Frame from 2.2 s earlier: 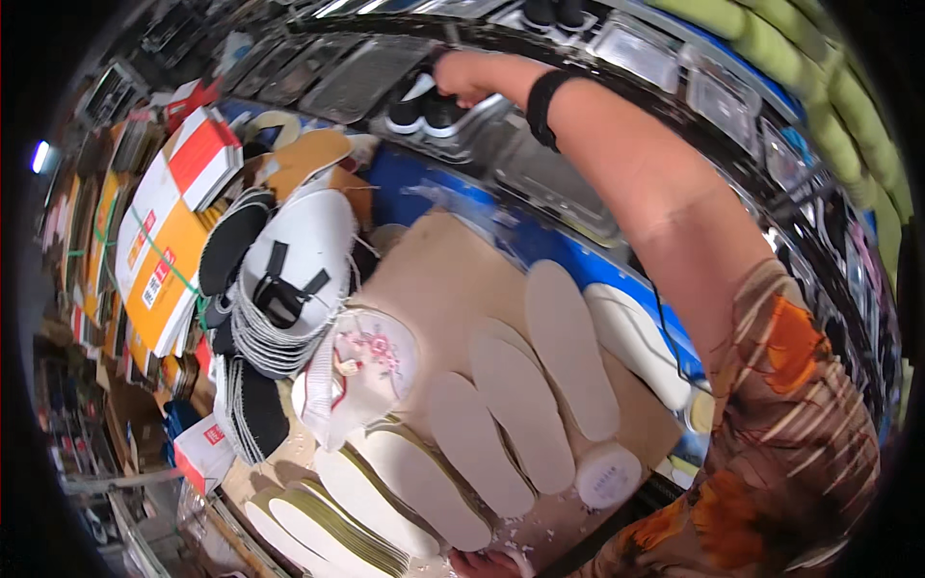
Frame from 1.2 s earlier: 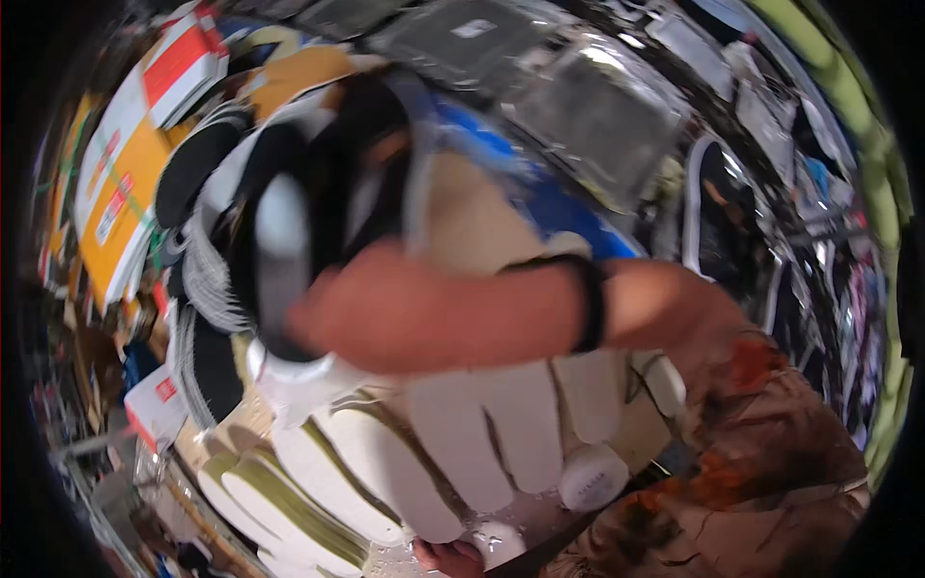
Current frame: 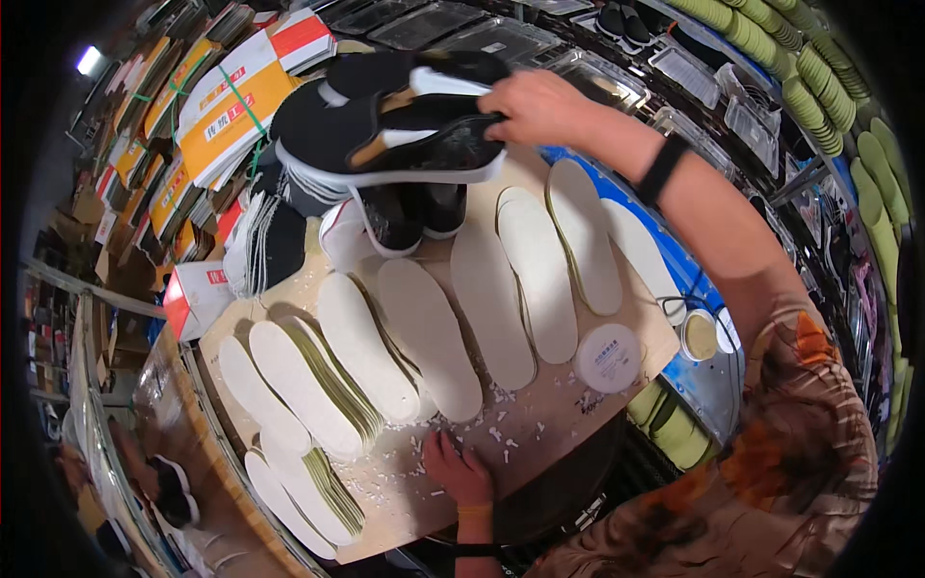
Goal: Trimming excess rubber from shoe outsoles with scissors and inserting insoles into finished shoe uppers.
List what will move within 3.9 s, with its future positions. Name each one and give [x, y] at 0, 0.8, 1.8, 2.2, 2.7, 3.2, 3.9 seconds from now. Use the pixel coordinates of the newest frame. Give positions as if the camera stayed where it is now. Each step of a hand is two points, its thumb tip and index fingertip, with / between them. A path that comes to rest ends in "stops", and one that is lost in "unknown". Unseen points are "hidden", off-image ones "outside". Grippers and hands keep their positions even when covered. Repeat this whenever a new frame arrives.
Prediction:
pair of black shoes with teal embroidery: [393, 118] [385, 172] stops
pair of black shoes with orange outsoles: hidden [789, 335] [746, 232] [775, 311] [503, 525] [481, 515] [488, 549]
black-handled scissors: hidden [748, 433] [748, 433] [748, 433] [748, 433] [742, 416] [673, 499]
left hand: [469, 449]/[443, 434] [532, 517]/[528, 512] [514, 505]/[507, 503] [530, 502]/[521, 496] [453, 530]/[422, 525] [445, 544]/[421, 538] [482, 564]/[471, 556]

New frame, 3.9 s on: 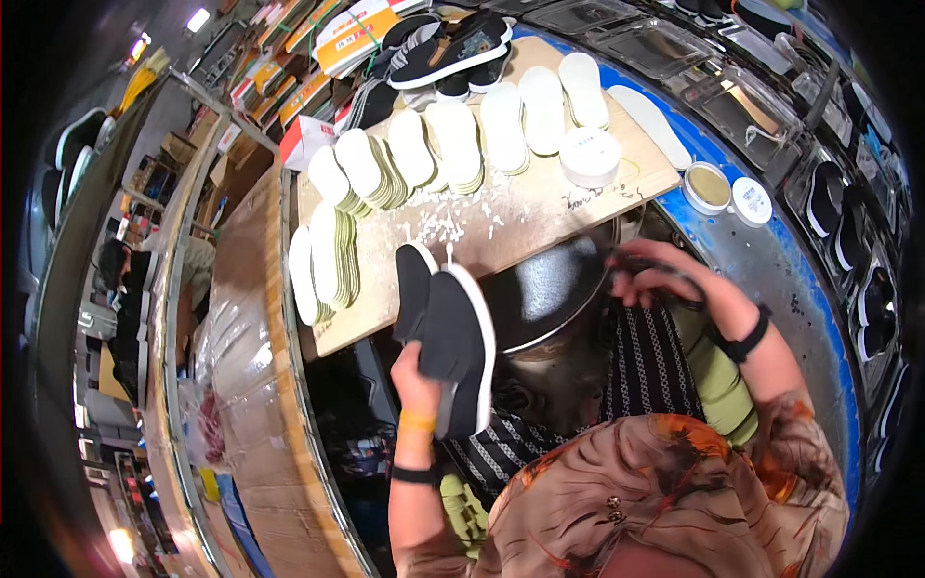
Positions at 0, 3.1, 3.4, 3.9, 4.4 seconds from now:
pair of black shoes with orange outsoles: [445, 335] hidden [454, 303] [463, 306] [463, 306]
black-handled scissors: [643, 270] [553, 378] [582, 291] [445, 238] [381, 245]
right hand: [636, 279]/[614, 262] [560, 394]/[551, 364] [588, 321]/[590, 294] [470, 250]/[465, 222] [403, 245]/[398, 226]

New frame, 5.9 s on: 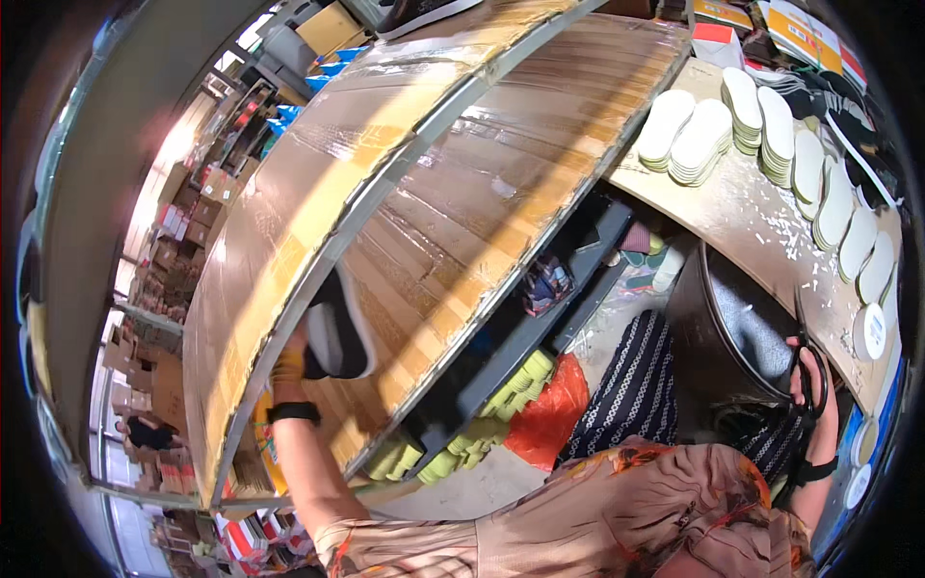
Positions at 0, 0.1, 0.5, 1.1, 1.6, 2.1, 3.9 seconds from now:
pair of black shoes with black treaded outsoles: hidden hidden hidden hidden hidden [808, 302] [708, 272]
black-handled scissors: [807, 361] [800, 373] [804, 440] hidden hidden [722, 342] [770, 408]
left hand: [331, 307]/[316, 291] [314, 308]/[301, 294] [539, 269]/[535, 257] [746, 339]/[743, 333] [748, 344]/[742, 337] [723, 308]/[715, 291] [662, 288]/[672, 284]
right hand: [808, 352]/[796, 348] [801, 361]/[790, 356] [796, 422]/[803, 399] unknown

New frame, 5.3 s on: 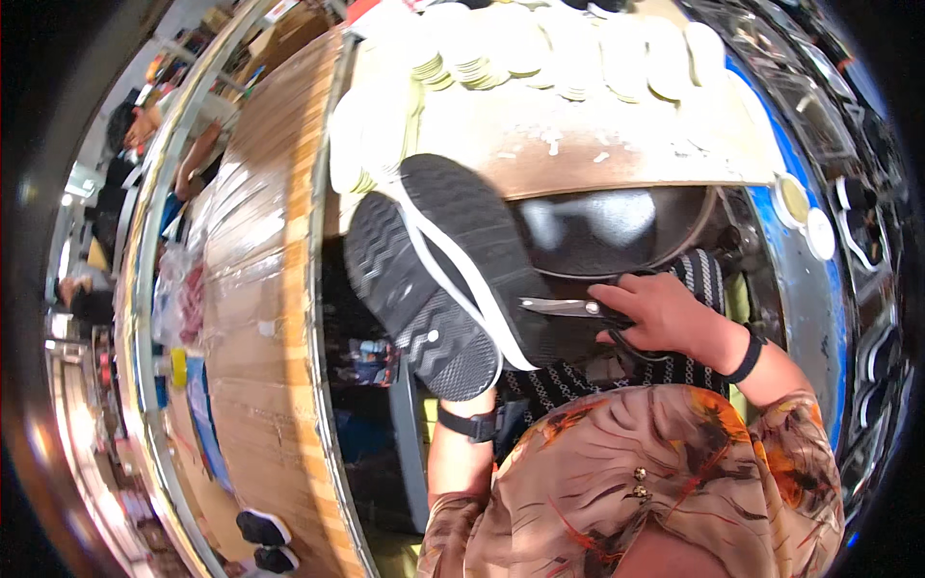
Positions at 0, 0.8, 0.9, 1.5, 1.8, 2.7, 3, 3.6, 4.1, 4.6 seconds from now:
pair of black shoes with black treaded outsoles: [445, 275] [250, 490] [239, 469] hidden hidden [234, 466] stops
pair of black shoes with tan side patches: hidden hidden hidden [860, 193] [862, 195] [566, 185] [549, 210] [503, 265] [484, 278] [494, 230]
black-handled scissors: [596, 309] [608, 265] [633, 264] [856, 176] [828, 150] [535, 291] [576, 267] [673, 244] [723, 234] [809, 359]
left hand: [482, 290]/[505, 291] [217, 439]/[214, 445] [336, 522]/[331, 521] [576, 266]/[569, 261] [565, 260]/[552, 265] [506, 228]/[511, 222] [516, 238]/[495, 247] [462, 280]/[476, 258] [473, 276]/[481, 258] [482, 254]/[493, 240]
right hand: [609, 342]/[601, 295] [612, 295]/[602, 257] [629, 290]/[628, 253] [857, 198]/[874, 176] [835, 164]/[845, 148] [571, 295]/[543, 249] [590, 299]/[581, 243] [650, 282]/[651, 235] [714, 243]/[723, 219] [811, 349]/[822, 339]

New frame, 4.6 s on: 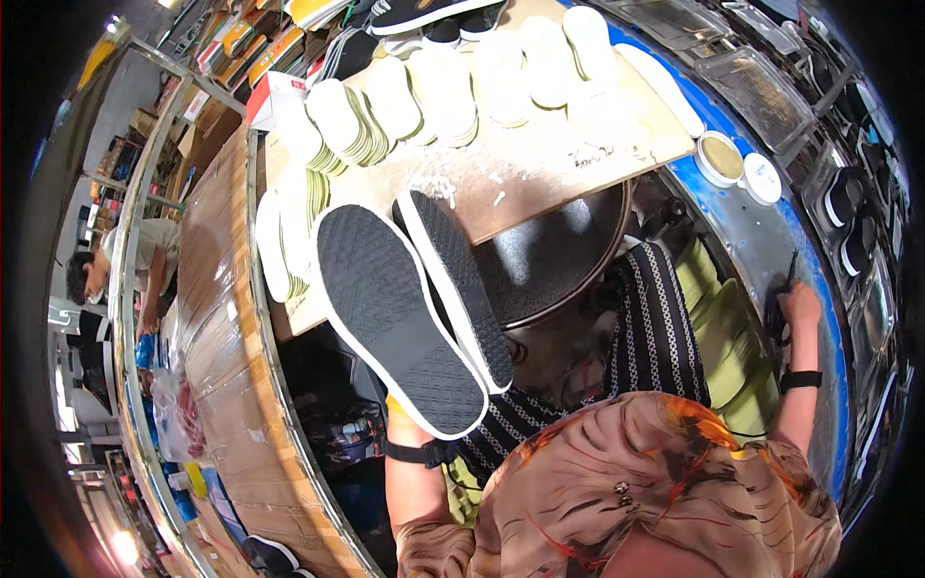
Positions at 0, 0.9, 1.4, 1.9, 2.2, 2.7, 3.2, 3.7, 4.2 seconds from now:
pair of black shoes with tan side patches: [412, 311] [458, 285] [465, 259] [478, 256] [478, 278] stops
white and green insole: hidden [254, 251] [254, 251] [254, 251] [254, 251] [260, 239] [221, 269] [436, 390] [477, 375]
white and green insole: hidden [281, 230] [281, 230] [281, 230] [281, 230] [282, 213] [305, 102] [568, 349] [541, 361]
left hand: [411, 333]/[419, 315] [293, 299]/[275, 277] [300, 294]/[276, 273] [434, 321]/[406, 292] [403, 330]/[384, 298] [294, 284]/[285, 268] [228, 332]/[233, 325] [428, 429]/[414, 414] [496, 445]/[496, 410]
right hand: [782, 294]/[792, 278] [314, 279]/[299, 256] [471, 214]/[446, 165] [485, 152]/[499, 153] [471, 193]/[465, 161] [308, 268]/[307, 257] [375, 74]/[363, 65] [642, 357]/[618, 339] [588, 417]/[557, 413]

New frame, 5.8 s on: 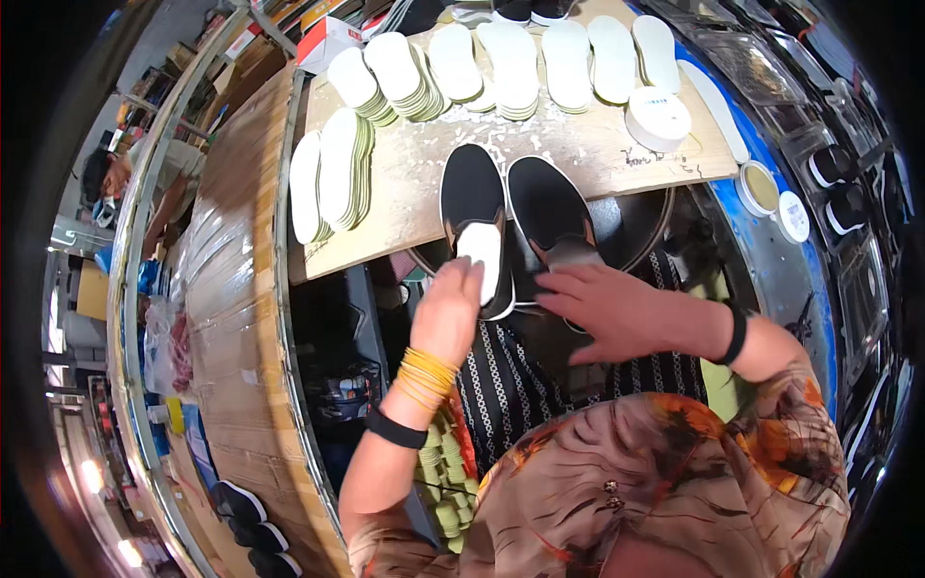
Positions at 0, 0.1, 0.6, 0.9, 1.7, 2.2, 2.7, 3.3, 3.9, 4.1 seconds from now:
pair of black shoes with tan side patches: [516, 231] [520, 234] [510, 232] [523, 232] outside hidden hidden hidden hidden hidden
pair of plain black slip-on shoes: [838, 188] [838, 188] [838, 188] [838, 188] [838, 188] [838, 188] [831, 136] [783, 107] [538, 228] [514, 235]
white and green insole: [478, 257] [483, 250] [475, 232] hidden hidden hidden hidden hidden hidden hidden
white and green insole: [574, 270] [582, 278] [556, 250] hidden hidden hidden hidden hidden hidden hidden
left hand: [477, 303]/[487, 273] [472, 279]/[480, 259] [471, 293]/[482, 272] [525, 257]/[517, 255] unknown
right hand: [570, 328]/[547, 301] [602, 331]/[584, 312] [587, 313]/[572, 301] [591, 297]/[572, 282] [555, 337]/[529, 320] [631, 246]/[616, 225] [805, 134]/[808, 128] [652, 266]/[668, 270] [780, 327]/[791, 326] [783, 332]/[795, 332]

